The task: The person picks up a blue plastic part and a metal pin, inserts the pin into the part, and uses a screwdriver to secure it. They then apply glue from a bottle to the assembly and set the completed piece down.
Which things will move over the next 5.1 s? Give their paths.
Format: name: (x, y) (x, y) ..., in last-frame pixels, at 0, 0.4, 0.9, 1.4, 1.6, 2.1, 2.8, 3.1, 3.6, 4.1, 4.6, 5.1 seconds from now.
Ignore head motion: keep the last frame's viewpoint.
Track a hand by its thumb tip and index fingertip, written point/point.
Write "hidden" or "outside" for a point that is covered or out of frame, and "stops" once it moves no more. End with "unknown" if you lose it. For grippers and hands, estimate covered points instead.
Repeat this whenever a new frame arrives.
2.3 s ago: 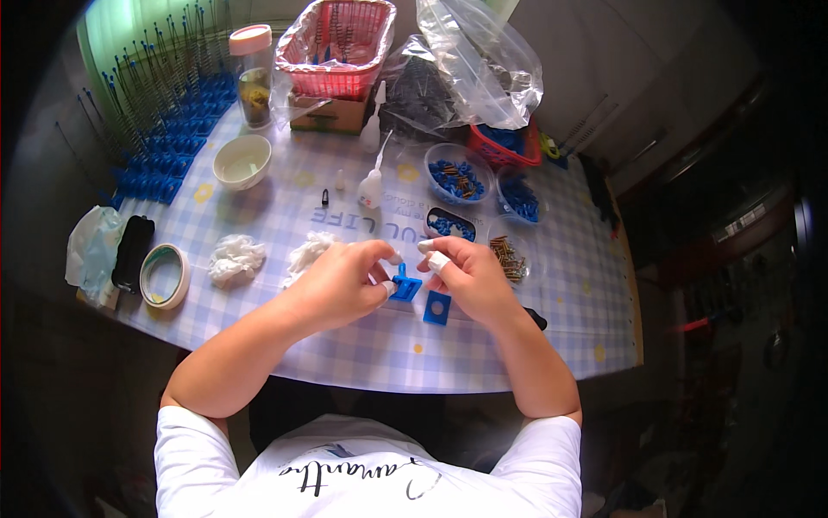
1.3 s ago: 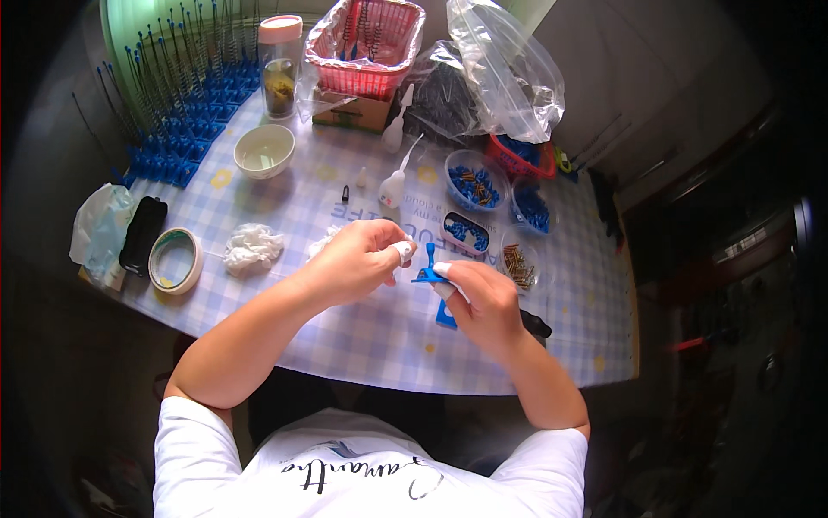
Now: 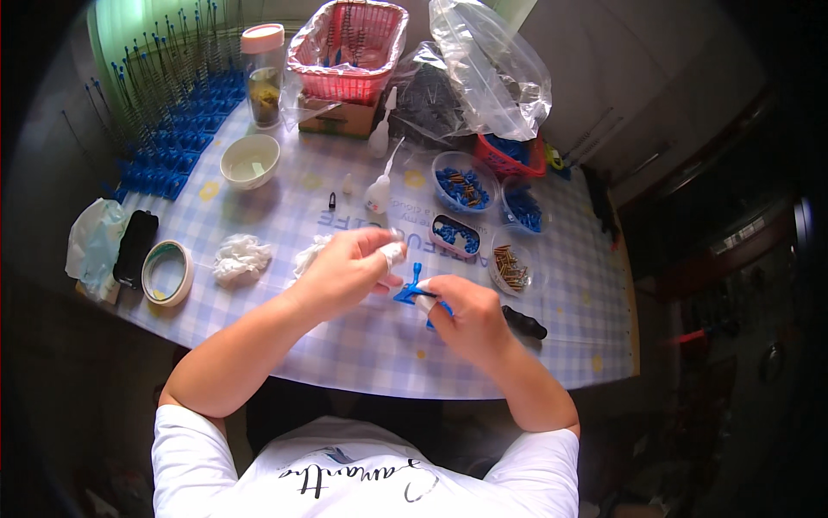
left hand: (401, 253)/(403, 250) (373, 208)/(382, 200) (382, 239)/(395, 224) (384, 259)/(408, 244) (386, 257)/(405, 243) (408, 281)/(429, 265) (311, 364)/(314, 336) (310, 362)/(313, 332) (310, 363)/(313, 336) (360, 326)/(367, 307) (402, 273)/(413, 259) (403, 281)/(417, 267)
right hand: (425, 304)/(424, 289) (417, 297)/(418, 281) (431, 290)/(430, 272) (480, 339)/(477, 321) (499, 370)/(499, 345) (518, 367)/(518, 340) unknown

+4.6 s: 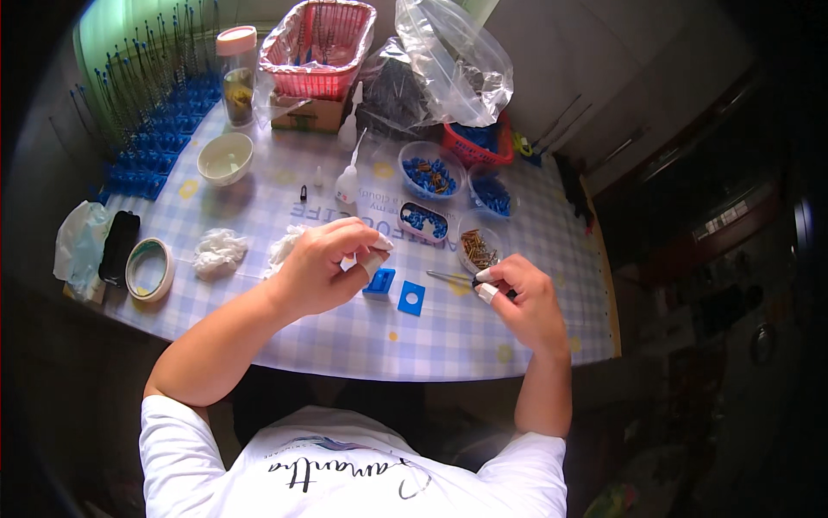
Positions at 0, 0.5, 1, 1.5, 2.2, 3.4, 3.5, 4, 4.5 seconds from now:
blue plastic plate with round hole: (411, 298) (411, 298) (414, 298) (425, 297) (383, 348) (329, 309) stops
white glue bottle with long nozzle: (347, 184) (347, 184) (347, 184) (347, 184) (347, 184) (352, 181) (360, 180) (385, 201) (451, 302)
left hand: (371, 258)/(380, 244) (372, 265)/(384, 251) (374, 272)/(386, 259) (381, 273)/(395, 262) (366, 335)/(380, 335) unknown
right hand: (488, 289)/(487, 277) (415, 320)/(417, 285) (418, 310)/(426, 283) (441, 295)/(434, 279) (412, 333)/(391, 320) (349, 195)/(362, 184) (356, 194)/(369, 186) (376, 213)/(382, 199) (438, 313)/(436, 292)

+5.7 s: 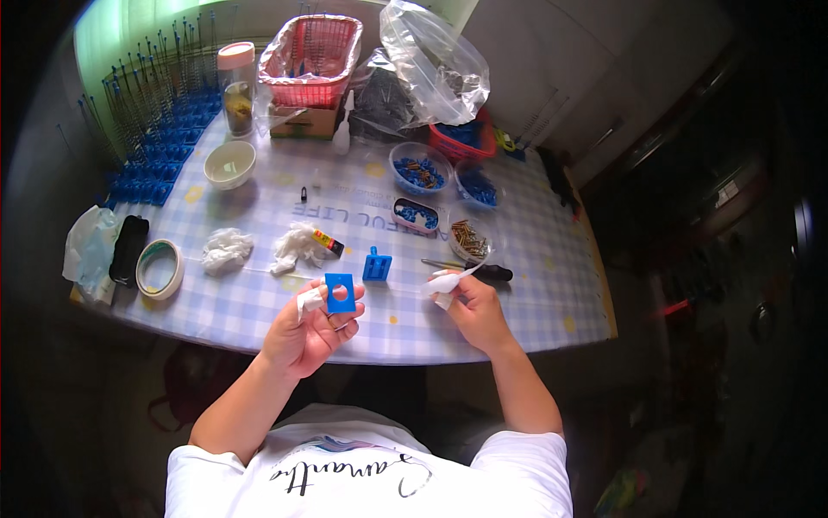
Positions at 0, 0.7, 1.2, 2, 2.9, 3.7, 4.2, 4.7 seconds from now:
blue plastic plate with round hole: (340, 293) (350, 299) (357, 302) stops
white glue bottle with long nozzle: (444, 284) (443, 306) (442, 293) (437, 288) (437, 284) stops
left hand: (305, 293)/(336, 280) (319, 297)/(349, 286) (325, 301)/(354, 285) stops
right hand: (434, 299)/(433, 281) (458, 316)/(444, 297) (468, 300)/(451, 283) (471, 295)/(451, 280) (478, 287)/(453, 276) unknown

